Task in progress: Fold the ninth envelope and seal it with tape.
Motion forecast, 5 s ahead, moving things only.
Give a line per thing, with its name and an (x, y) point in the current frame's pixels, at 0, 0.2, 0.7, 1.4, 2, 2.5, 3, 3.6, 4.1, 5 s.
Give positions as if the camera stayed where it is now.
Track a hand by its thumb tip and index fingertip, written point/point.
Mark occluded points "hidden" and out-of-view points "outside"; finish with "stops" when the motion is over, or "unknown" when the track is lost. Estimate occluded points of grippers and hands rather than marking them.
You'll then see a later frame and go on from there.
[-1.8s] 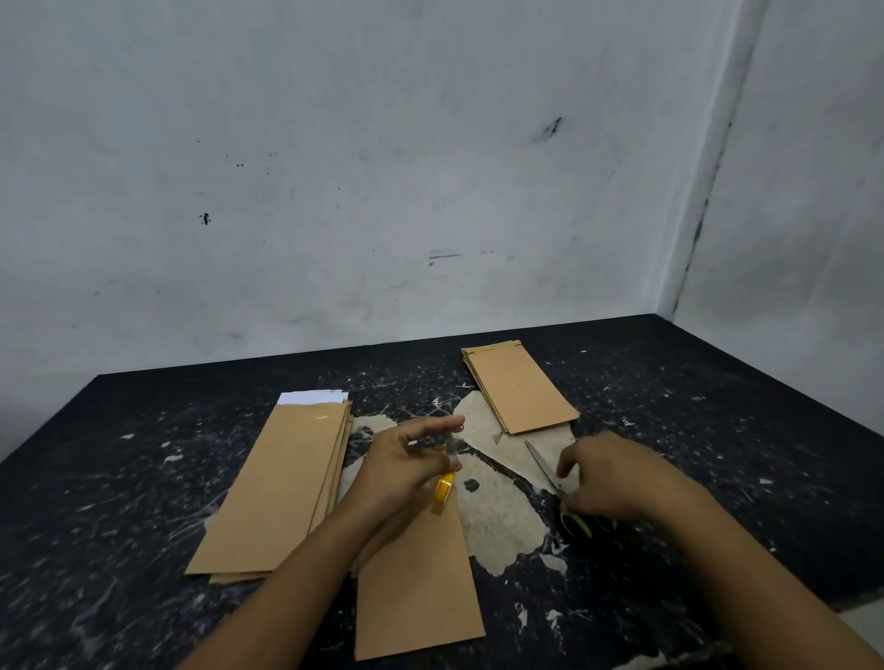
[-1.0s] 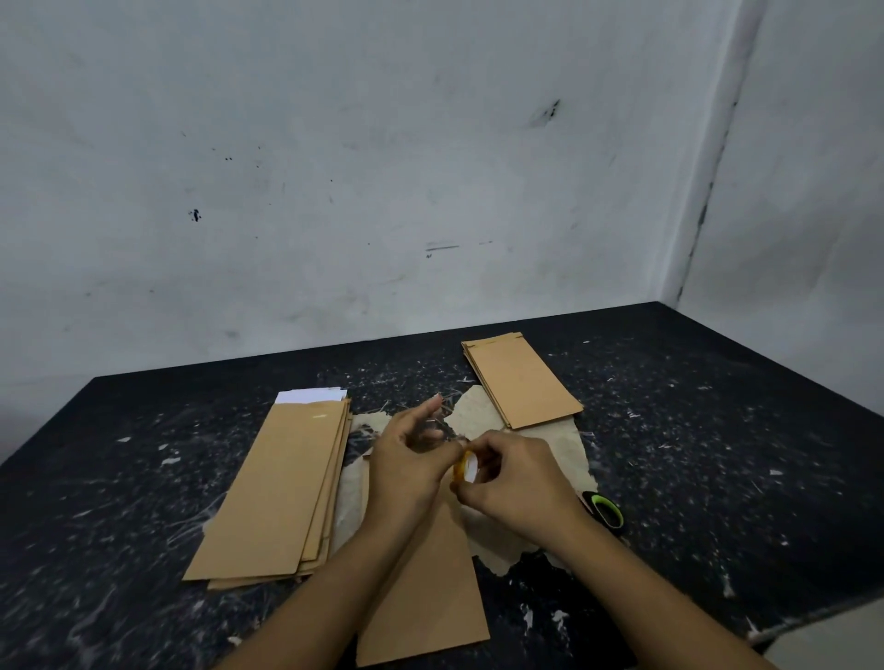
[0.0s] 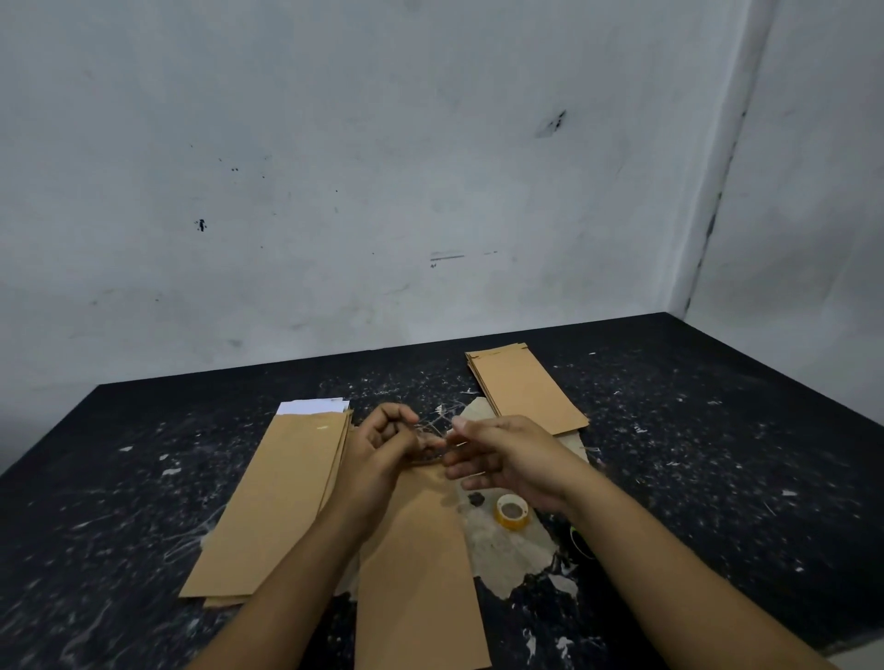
brown paper envelope: (418, 566) (418, 566) (418, 566) (418, 566) (418, 572) (410, 576) (411, 577) (417, 572) (427, 531) (439, 524)
strip of clear tape: (437, 431) (435, 436) (413, 454) (408, 458) (410, 459) (409, 471) (409, 476) hidden hidden hidden
left hand: (414, 437)/(416, 423) (408, 437)/(410, 424) (396, 454)/(395, 455) (375, 457)/(379, 446) (379, 463)/(380, 450) (380, 474)/(378, 454) (383, 475)/(387, 462) (392, 470)/(387, 466) (404, 440)/(392, 424) (392, 436)/(384, 421)
right hand: (454, 425)/(443, 448) (455, 444)/(448, 439) (431, 439)/(429, 440) (434, 455)/(434, 444) (438, 456)/(435, 461) (436, 468)/(438, 469) (436, 467)/(434, 463) (457, 460)/(433, 457) (414, 442)/(421, 430) (469, 432)/(449, 405)

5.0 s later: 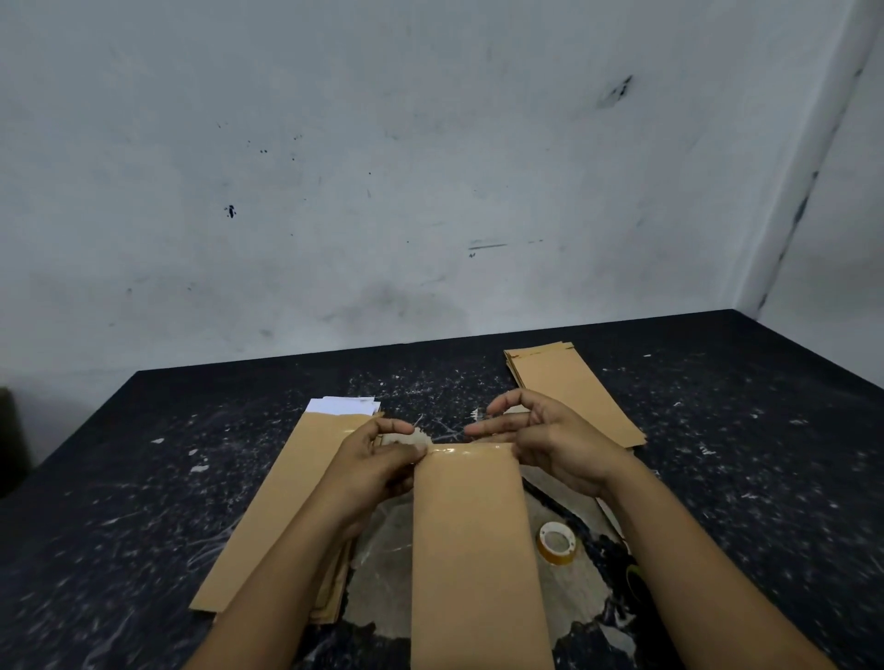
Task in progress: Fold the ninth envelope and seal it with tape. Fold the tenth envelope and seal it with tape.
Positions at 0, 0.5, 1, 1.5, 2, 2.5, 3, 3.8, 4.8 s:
brown paper envelope: (475, 555) (468, 494) (572, 384) (569, 396) stops
brown paper envelope: (280, 497) (280, 497) (280, 497) (280, 497) (310, 505) (400, 524) (492, 544) (504, 552) (499, 558)
left hand: (425, 449)/(416, 431) (387, 413)/(381, 410) (360, 424)/(362, 428) (355, 447)/(295, 429) (305, 434)/(285, 427) (388, 446)/(383, 440) (406, 443)/(400, 429) (424, 449)/(408, 466) (428, 478)/(410, 491)
right hand: (509, 448)/(488, 417) (484, 444)/(483, 440) (577, 347)/(578, 349) (573, 366)/(586, 365) (570, 365)/(574, 363) (485, 411)/(481, 435) (462, 476)/(456, 476) (466, 486)/(456, 485) (463, 489)/(453, 481)

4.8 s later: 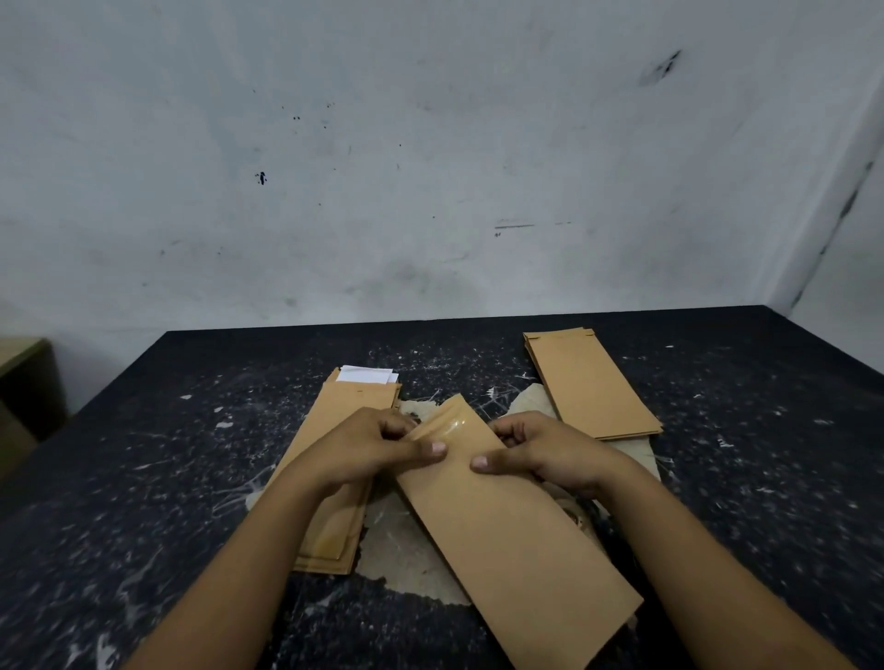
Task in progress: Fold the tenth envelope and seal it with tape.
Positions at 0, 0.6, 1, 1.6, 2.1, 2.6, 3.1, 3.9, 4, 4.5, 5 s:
brown paper envelope: (508, 528) (467, 538) (475, 548) (468, 563) (472, 574) (483, 585) (480, 572) (483, 577) (484, 569) stops
yellow tape roll: (565, 519) (565, 519) (565, 519) (565, 519) (565, 519) (565, 519) (565, 519) (565, 519) (565, 519) (514, 451) (445, 435)
left hand: (443, 447)/(424, 459) (415, 436)/(419, 408) (425, 436)/(431, 421) (431, 461)/(437, 449) (428, 471)/(444, 457) (438, 487)/(448, 473) (436, 469)/(447, 453) (473, 473)/(495, 470) (525, 507)/(539, 492) (502, 456)/(508, 461) (482, 432)/(455, 448)
right hand: (476, 461)/(467, 453) (459, 464)/(465, 453) (480, 432)/(473, 425) (479, 459)/(470, 446) (485, 460)/(470, 460) (487, 473)/(469, 467) (475, 460)/(472, 458) (524, 421)/(519, 416) (530, 415)/(528, 414) (522, 397)/(507, 439) (521, 430)/(522, 430)

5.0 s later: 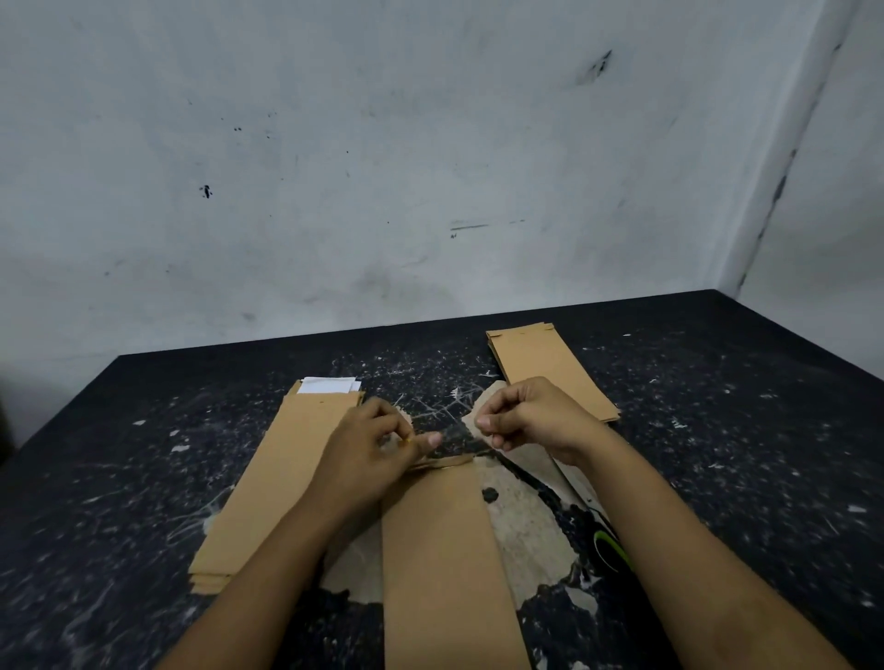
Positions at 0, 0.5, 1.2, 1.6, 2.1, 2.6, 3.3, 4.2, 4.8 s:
yellow tape roll: (403, 439) hidden hidden (421, 512) (428, 509) (410, 488) (401, 473) (403, 480) (403, 485)
black and green scissors: (598, 526) (598, 526) (598, 526) (598, 526) (604, 530) (602, 532) (527, 482) (496, 477) (532, 493)
left hand: (439, 433)/(415, 452) (444, 457)/(419, 477) (442, 475)/(464, 464) (449, 494)/(478, 470) (444, 491)/(477, 462) (431, 462)/(455, 435) (414, 446)/(429, 413) (424, 452)/(437, 416) (417, 457)/(432, 409)
right hand: (481, 428)/(481, 428) (506, 426)/(501, 425) (512, 432)/(506, 432) (504, 437)/(499, 413) (583, 525)/(595, 506) (621, 541)/(613, 507) (561, 507)/(529, 486) (519, 493)/(499, 475) (576, 502)/(547, 481)

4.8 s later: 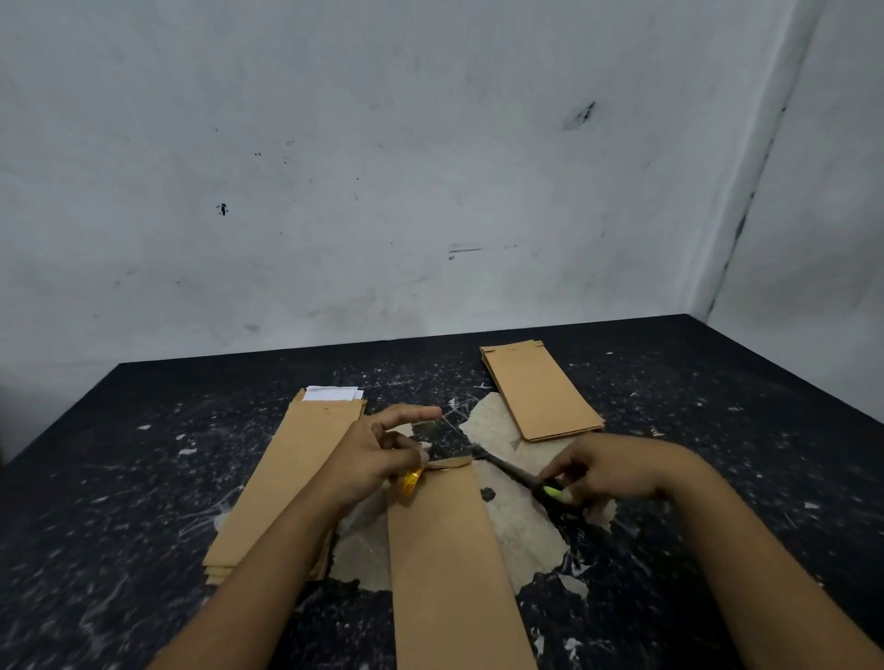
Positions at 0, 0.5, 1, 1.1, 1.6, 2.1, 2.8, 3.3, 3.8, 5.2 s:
yellow tape roll: (410, 482) (426, 491) (449, 476) (453, 473) (471, 465) (517, 485) stops
black and green scissors: (532, 482) (574, 514) (589, 521) stops
strip of clear tape: (428, 430) (445, 442) (449, 433) (450, 431) (455, 422) (431, 422) (434, 424) (426, 440) (429, 449) (429, 480)
left hand: (422, 457)/(438, 412) (439, 467)/(455, 424) (460, 460)/(464, 421) (455, 457)/(458, 413) (466, 465)/(452, 407) (422, 425)/(419, 414) (414, 433)/(419, 424) (396, 435)/(407, 440) (400, 458)/(403, 460) (395, 474)/(390, 485)
right hand: (568, 498)/(540, 481) (580, 534)/(594, 512) (435, 484)/(441, 478) (440, 482)/(445, 471) (457, 480)/(463, 457) (498, 506)/(515, 459) (455, 426)/(453, 427) (449, 430)/(446, 433) (459, 449)/(456, 444) (457, 468)/(454, 463)

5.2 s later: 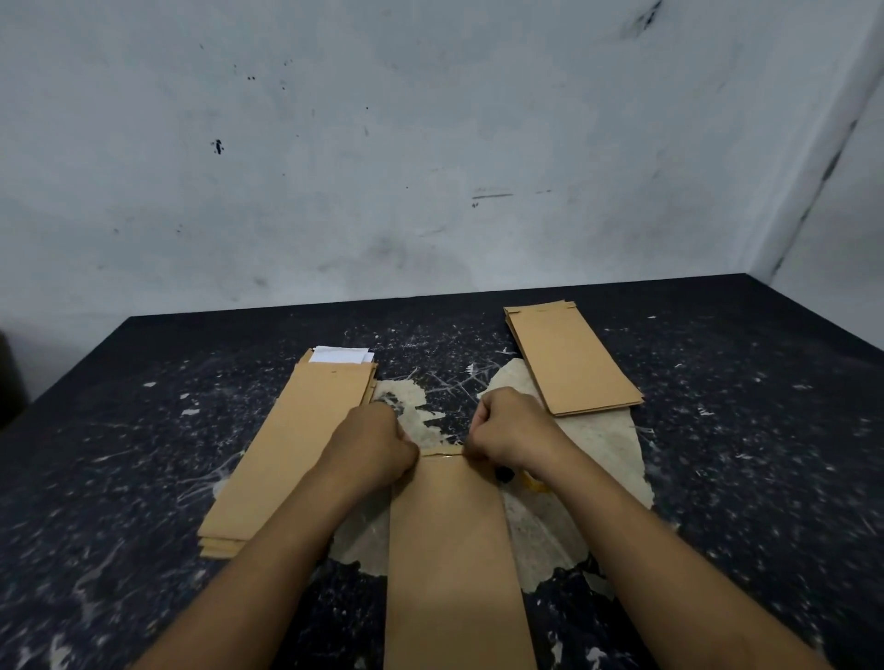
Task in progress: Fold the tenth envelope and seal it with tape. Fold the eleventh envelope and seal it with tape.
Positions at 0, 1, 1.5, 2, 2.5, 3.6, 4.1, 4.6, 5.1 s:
brown paper envelope: (452, 555) (462, 505) (455, 500) (450, 496) (458, 493) (568, 351) (570, 358) stops
brown paper envelope: (289, 445) (289, 445) (289, 445) (289, 445) (289, 445) (289, 445) (289, 445) (303, 445) (416, 453)
left hand: (404, 446)/(398, 458) (432, 397)/(413, 368) (416, 389)/(391, 370) (435, 389)/(398, 373) (402, 381)/(389, 367) (344, 390)/(328, 380) (350, 397)/(285, 400) (311, 388)/(286, 384) (373, 401)/(358, 390)
right hand: (472, 443)/(469, 437) (440, 392)/(462, 380) (475, 380)/(486, 361) (437, 386)/(471, 372) (480, 372)/(474, 352) (575, 315)/(582, 323) (581, 316)/(588, 318) (460, 408)/(470, 379) (462, 386)/(451, 396)

